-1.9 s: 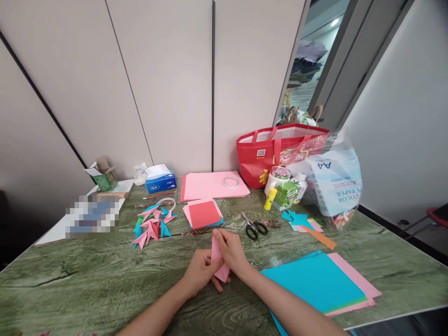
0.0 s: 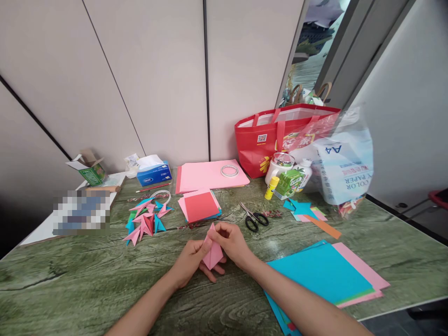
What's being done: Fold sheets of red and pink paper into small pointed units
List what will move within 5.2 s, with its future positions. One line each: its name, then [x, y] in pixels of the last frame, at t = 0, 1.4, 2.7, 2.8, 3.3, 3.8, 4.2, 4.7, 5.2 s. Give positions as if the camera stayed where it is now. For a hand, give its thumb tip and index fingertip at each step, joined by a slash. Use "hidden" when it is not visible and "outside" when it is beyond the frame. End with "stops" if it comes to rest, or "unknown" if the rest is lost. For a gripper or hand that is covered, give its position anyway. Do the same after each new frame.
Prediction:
folded pink paper piece: [213, 249] [206, 232] [207, 234] [207, 235] [207, 237] [207, 237] [207, 240] [206, 244] [203, 247]
left hand: [213, 241]/[222, 255] [210, 235]/[210, 236] [203, 235]/[203, 231] [202, 235]/[203, 233] [201, 233]/[203, 232] [204, 237]/[206, 235] [204, 236]/[207, 237] [205, 237]/[207, 238] [204, 238]/[207, 241]
right hand: [209, 232]/[213, 240] [212, 230]/[215, 227] [211, 233]/[209, 232] [209, 235]/[207, 230] [207, 236]/[204, 236] [208, 236]/[205, 237] [207, 235]/[206, 237] [204, 240]/[207, 239] [205, 239]/[209, 242]

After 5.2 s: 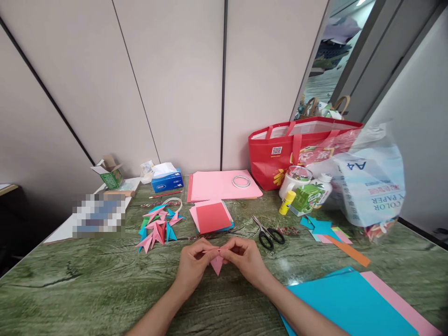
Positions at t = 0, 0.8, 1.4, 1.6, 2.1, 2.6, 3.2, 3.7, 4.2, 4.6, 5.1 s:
folded pink paper piece: [217, 260] [220, 260] [214, 262] [213, 263] [216, 253] [220, 253] [216, 249] [216, 246] [220, 243] stops
left hand: [218, 251]/[221, 255] [220, 249]/[222, 247] [215, 245]/[214, 252] [216, 246]/[215, 251] [214, 244]/[214, 237] [218, 247]/[216, 241] [216, 245]/[215, 252] [216, 243]/[215, 247] [218, 245]/[217, 245] [220, 247]/[216, 247] [216, 242]/[216, 252]
right hand: [220, 253]/[223, 256] [219, 250]/[228, 256] [216, 256]/[217, 247] [215, 259]/[217, 250] [219, 251]/[221, 241] [220, 248]/[224, 234] [217, 249]/[216, 247] [222, 241]/[223, 238] [220, 247]/[220, 243] stops

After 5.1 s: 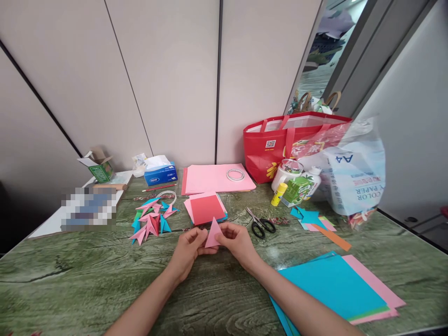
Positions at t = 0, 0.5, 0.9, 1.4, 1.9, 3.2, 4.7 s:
folded pink paper piece: [214, 235] [214, 241] [214, 237] [213, 237] [213, 239] [207, 230] [205, 240]
left hand: [210, 232]/[210, 241] [213, 241]/[209, 247] [213, 238]/[211, 251] [212, 234]/[212, 246] [213, 235]/[212, 248] [211, 233]/[208, 237] [210, 242]/[204, 238]
right hand: [214, 237]/[214, 232] [213, 240]/[215, 235] [214, 238]/[215, 233] [213, 238]/[214, 233] [213, 237]/[214, 233] [214, 236]/[209, 234] [212, 235]/[214, 246]

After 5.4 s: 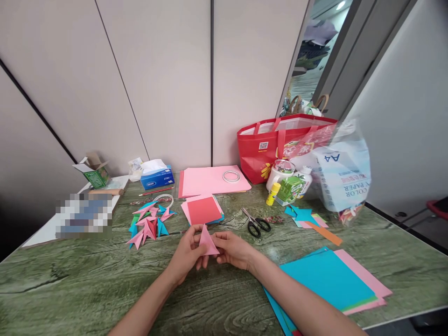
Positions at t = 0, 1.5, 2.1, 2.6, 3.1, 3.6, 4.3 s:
folded pink paper piece: [207, 243] [206, 234] [209, 240] [209, 240] [211, 235] [210, 234] [213, 232]
left hand: [213, 243]/[209, 230] [209, 235]/[206, 229] [209, 238]/[208, 233] [209, 235]/[207, 237] [209, 239]/[211, 234] [208, 238]/[211, 237] [210, 238]/[211, 241]
right hand: [208, 237]/[208, 245] [213, 232]/[214, 238] [214, 242]/[209, 232] [212, 242]/[211, 231] [215, 236]/[215, 226] stops

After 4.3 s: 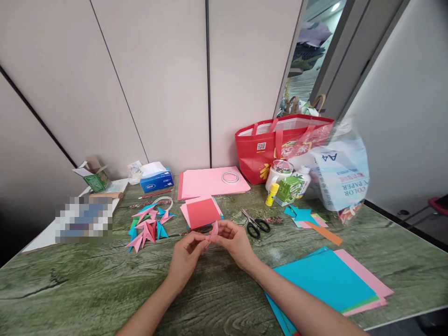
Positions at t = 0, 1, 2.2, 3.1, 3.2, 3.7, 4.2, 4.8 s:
folded pink paper piece: [212, 234] [209, 241] [212, 243] [212, 247] [208, 239] [209, 240] [200, 235] [193, 232]
black-handled scissors: [255, 223] [255, 223] [255, 223] [255, 223] [255, 223] [255, 223] [249, 218] [242, 217]
left hand: [209, 240]/[210, 243] [208, 243]/[211, 243] [216, 249]/[217, 252] [216, 246]/[216, 253] [210, 242]/[212, 252] [211, 241]/[213, 250] [205, 236]/[204, 234] [197, 230]/[197, 231]
right hand: [211, 240]/[214, 229] [215, 244]/[213, 241] [212, 229]/[214, 234] [214, 228]/[213, 238] [218, 223]/[208, 229] [214, 231]/[207, 233] [259, 225]/[250, 220] [245, 220]/[240, 211]

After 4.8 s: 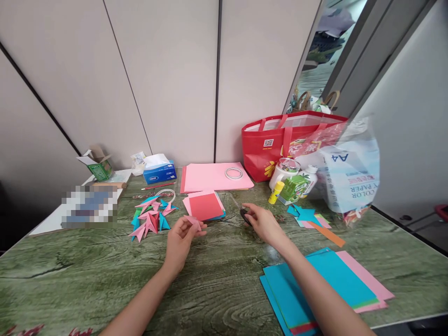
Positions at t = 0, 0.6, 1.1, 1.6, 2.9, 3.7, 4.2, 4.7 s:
folded pink paper piece: [195, 225] [201, 230] [201, 231] [202, 233] [204, 236] [204, 236] [207, 238] [207, 239]
black-handled scissors: [244, 213] [215, 236] [215, 237] stops
left hand: [200, 224]/[199, 224] [203, 226]/[202, 228] [204, 227]/[205, 229] [204, 228]/[206, 232] [207, 231]/[208, 235] [207, 230]/[208, 236] [212, 233]/[213, 239] [212, 233]/[211, 241]
right hand: [247, 216]/[242, 207] [215, 245]/[210, 226] [215, 247]/[210, 228] [220, 244]/[212, 229] [218, 247]/[213, 230] [227, 243]/[215, 234] stops

